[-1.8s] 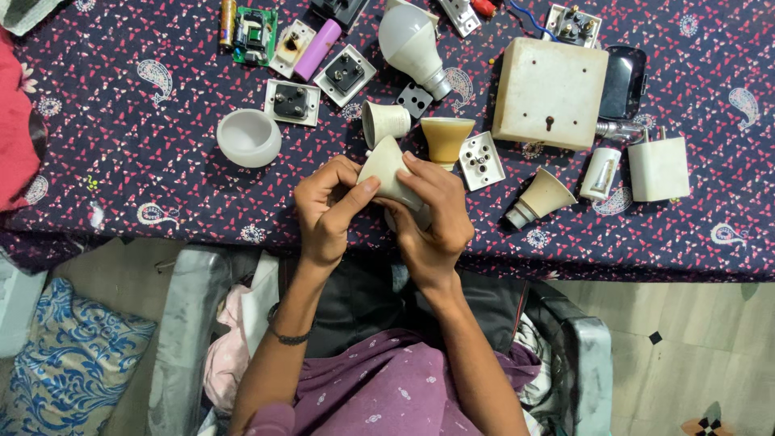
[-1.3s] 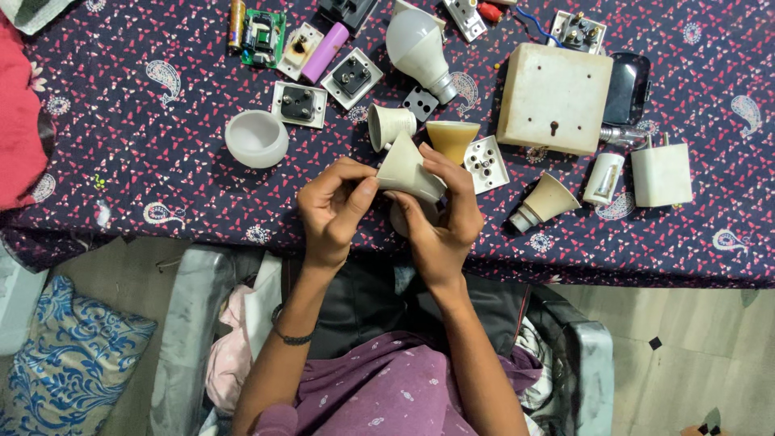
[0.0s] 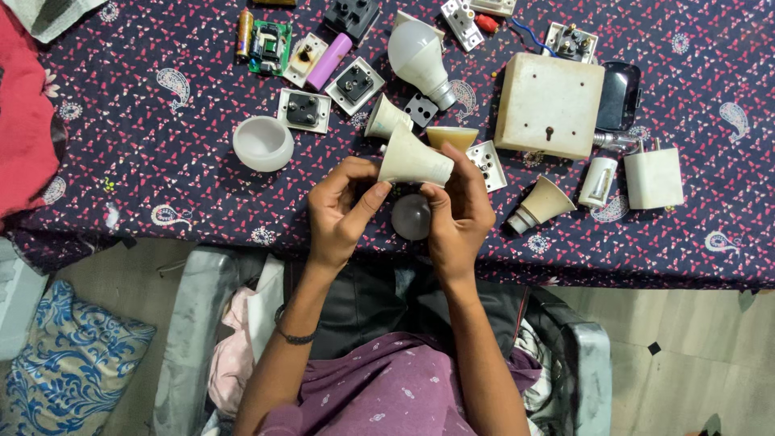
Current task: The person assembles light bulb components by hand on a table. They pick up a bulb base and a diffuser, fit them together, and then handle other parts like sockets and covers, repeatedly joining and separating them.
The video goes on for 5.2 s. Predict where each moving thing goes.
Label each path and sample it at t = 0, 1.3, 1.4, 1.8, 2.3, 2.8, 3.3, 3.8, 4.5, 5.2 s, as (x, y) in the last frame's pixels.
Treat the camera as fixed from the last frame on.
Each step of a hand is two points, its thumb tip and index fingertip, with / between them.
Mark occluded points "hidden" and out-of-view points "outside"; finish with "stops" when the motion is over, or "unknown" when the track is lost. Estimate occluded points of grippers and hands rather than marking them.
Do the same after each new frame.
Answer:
cream plastic bulb housing: (413, 161) (408, 161) (410, 163) (412, 168) (419, 163) (402, 174) (372, 174) (406, 182) (405, 195) (402, 198)
small frosted diffuser dome: (412, 217) (412, 217) (412, 217) (412, 217) (412, 217) (412, 217) (412, 217) (478, 199) (448, 199) (456, 200)
left hand: (385, 186)/(384, 177) (387, 188)/(376, 193) (388, 188)/(379, 192) (388, 189)/(384, 187) (398, 194)/(393, 190) (413, 197)/(387, 152) (378, 179)/(352, 131) (396, 197)/(376, 154) (416, 222)/(414, 169) (411, 230)/(413, 174)
right hand: (428, 182)/(447, 146) (422, 183)/(428, 175) (424, 186)/(427, 179) (423, 191)/(428, 189) (435, 181)/(440, 175) (427, 183)/(435, 159) (430, 203)/(445, 169) (464, 215)/(490, 174) (443, 219)/(451, 170) (450, 223)/(464, 178)

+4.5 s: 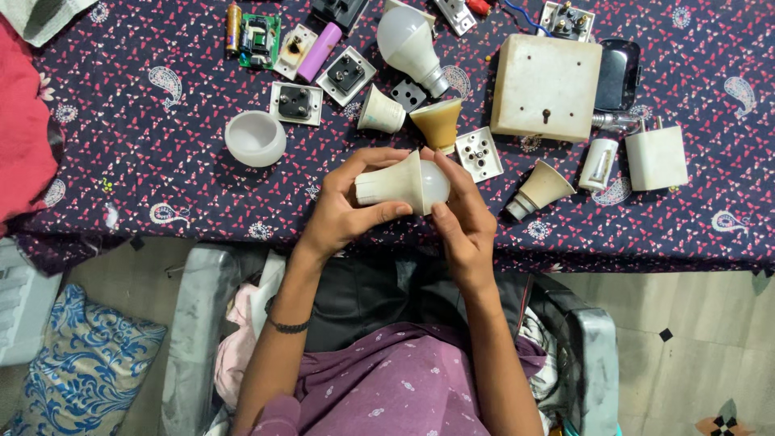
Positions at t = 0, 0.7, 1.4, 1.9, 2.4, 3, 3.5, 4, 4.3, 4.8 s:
cream plastic bulb housing: (394, 184) (391, 188) (390, 190) (396, 192) (394, 189) (399, 188) (390, 176) (394, 185) (401, 194) (402, 198)
small frosted diffuser dome: (434, 185) (439, 186) (438, 188) (455, 187) (445, 190) (439, 190) (458, 181) (451, 192) stops
left hand: (406, 211)/(402, 157) (401, 219)/(401, 163) (399, 219)/(400, 167) (400, 222)/(401, 169) (401, 217)/(402, 166) (402, 216)/(405, 169) (388, 203)/(384, 157) (401, 211)/(399, 165) (406, 220)/(408, 175) (404, 223)/(409, 183)
right hand: (432, 206)/(439, 156) (439, 211)/(452, 164) (434, 213)/(449, 167) (476, 204)/(473, 156) (460, 208)/(459, 159) (440, 209)/(442, 168) (471, 202)/(485, 153) (441, 211)/(467, 164) stops

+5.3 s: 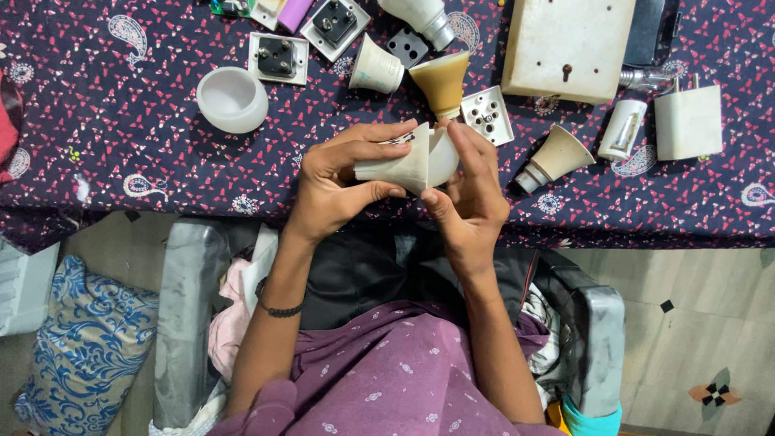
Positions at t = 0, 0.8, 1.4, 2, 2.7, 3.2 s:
cream plastic bulb housing: (398, 163) (395, 171) (390, 163) (387, 182) (387, 182) (366, 141)
small frosted diffuser dome: (442, 156) (443, 176) (442, 166) (418, 162) (415, 161) (442, 140)
left hand: (404, 193)/(407, 149) (400, 198)/(399, 162) (396, 193)/(391, 144) (416, 205)/(406, 147) (420, 204)/(397, 146) (397, 165)/(366, 88)
right hand: (424, 192)/(455, 134) (434, 200)/(469, 176) (450, 188)/(465, 159) (421, 202)/(433, 140) (409, 219)/(433, 138) (459, 169)/(458, 145)

